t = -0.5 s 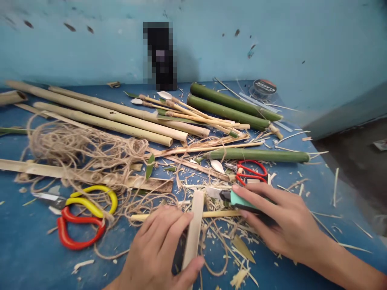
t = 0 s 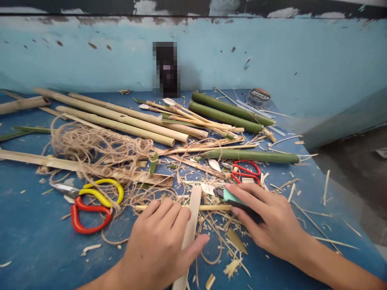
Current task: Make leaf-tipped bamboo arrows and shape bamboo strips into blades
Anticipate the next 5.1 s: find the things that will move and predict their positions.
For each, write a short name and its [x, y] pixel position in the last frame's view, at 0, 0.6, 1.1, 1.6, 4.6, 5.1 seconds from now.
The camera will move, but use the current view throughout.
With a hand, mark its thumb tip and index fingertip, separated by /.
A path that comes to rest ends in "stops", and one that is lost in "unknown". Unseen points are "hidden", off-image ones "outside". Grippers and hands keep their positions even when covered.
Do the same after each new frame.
mint green and black utility knife: [233, 197] [241, 207] [222, 218] [228, 219] [230, 233] [228, 233]
short flat bamboo strip: [189, 234] [190, 210] [198, 206] [204, 203] [195, 229] [195, 226]
left hand: [202, 228]/[189, 222] [189, 218]/[194, 196] [198, 227]/[208, 198] [202, 216]/[212, 232] [212, 235]/[216, 215] [212, 229]/[212, 223]
right hand: [238, 206]/[226, 188] [247, 215]/[235, 195] [234, 225]/[219, 213] [236, 226]/[221, 206] [233, 247]/[217, 216] [226, 246]/[216, 215]

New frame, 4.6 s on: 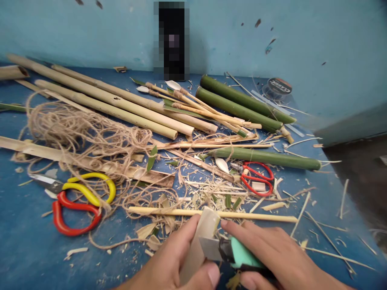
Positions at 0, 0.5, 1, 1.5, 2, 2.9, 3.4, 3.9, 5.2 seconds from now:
mint green and black utility knife: [242, 255] [239, 252] [235, 244] [330, 191] outside hidden outside outside outside
short flat bamboo strip: [198, 246] [198, 241] [199, 231] [195, 246] outside hidden outside outside outside
left hand: [223, 262]/[222, 226] [222, 252]/[218, 236] [216, 248]/[212, 230] [212, 256]/[204, 232] outside unknown
right hand: [247, 277]/[224, 228] [238, 273]/[223, 225] [233, 261]/[225, 219] [316, 195]/[307, 161] outside unknown

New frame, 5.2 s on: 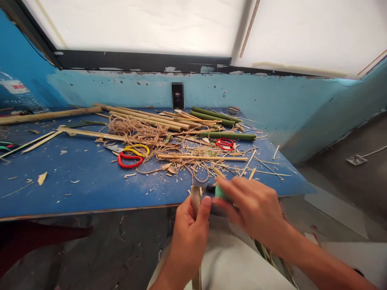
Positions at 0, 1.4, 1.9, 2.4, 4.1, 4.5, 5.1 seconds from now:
mint green and black utility knife: [220, 192] [250, 149] [217, 196] [213, 190] [227, 191] [223, 202] [220, 202]
short flat bamboo strip: [196, 211] [189, 217] [191, 215] [188, 205] [195, 223] [198, 222] [195, 217]
left hand: [213, 200]/[208, 217] [202, 197]/[198, 213] [208, 207]/[208, 202] [202, 188]/[198, 205] [198, 198]/[202, 207] [211, 214]/[205, 202] [211, 204]/[209, 209]
right hand: [226, 183]/[226, 170] [237, 155]/[240, 145] [213, 207]/[206, 188] [205, 200]/[205, 177] [219, 199]/[214, 184] [217, 213]/[210, 194] [214, 212]/[210, 192]

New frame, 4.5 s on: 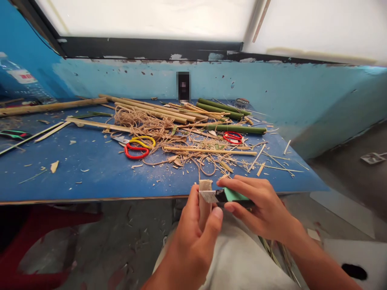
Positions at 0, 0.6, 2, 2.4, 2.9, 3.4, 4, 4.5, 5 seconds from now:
mint green and black utility knife: [231, 195] [228, 195] [230, 155] [275, 185] [267, 181] [260, 177] [223, 135] [220, 142] [214, 131]
short flat bamboo strip: [205, 213] [201, 208] [211, 148] [265, 171] [237, 166] [209, 161] [197, 151] [205, 135] [195, 150]
left hand: [219, 206]/[212, 195] [218, 196]/[216, 201] [170, 104]/[207, 108] [161, 135]/[211, 114] [178, 140]/[210, 128] [208, 139]/[223, 141] [216, 132]/[210, 137] [216, 135]/[213, 140] [211, 123]/[206, 138]
right hand: [225, 206]/[218, 187] [221, 205]/[217, 185] [216, 163]/[214, 169] [264, 176]/[252, 181] unknown

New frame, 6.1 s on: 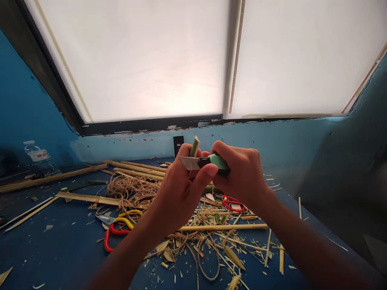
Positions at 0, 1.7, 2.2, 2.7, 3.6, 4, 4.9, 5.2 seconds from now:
mint green and black utility knife: [215, 162] [204, 153] [204, 150] [223, 139] [205, 145] [202, 146] stops
short flat bamboo strip: [192, 157] [193, 181] hidden hidden [193, 180] [195, 184] [188, 175] [190, 175]
left hand: [215, 164]/[207, 166] [201, 149]/[202, 150] unknown
right hand: [208, 162]/[218, 165] [206, 154]/[209, 153] [207, 151]/[209, 151] [226, 145]/[227, 146] [205, 147]/[209, 146] [201, 148]/[207, 146] stops

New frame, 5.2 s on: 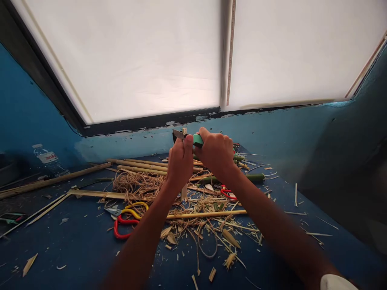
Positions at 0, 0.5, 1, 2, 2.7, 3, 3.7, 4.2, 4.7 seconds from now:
mint green and black utility knife: [196, 140] [206, 134] [197, 142] [216, 127] [215, 125] [214, 127] [211, 128] [221, 131] [211, 136]
short flat bamboo strip: [184, 167] [188, 167] [184, 165] [192, 169] [181, 150] [183, 152] [178, 147] [179, 174] [178, 182]
left hand: [191, 135]/[191, 151] [201, 138]/[192, 150] [194, 137]/[190, 150] [188, 138]/[194, 152] [187, 148]/[184, 137] [190, 150]/[188, 139] [178, 139]/[184, 139] [180, 137]/[190, 131] [188, 140]/[198, 139]
right hand: [195, 142]/[201, 142] [206, 137]/[209, 139] [196, 144]/[199, 143] [210, 129]/[214, 136] [183, 143]/[186, 142] [184, 142]/[188, 145] [179, 143]/[187, 147] [192, 141]/[191, 135] [196, 146]/[191, 138]

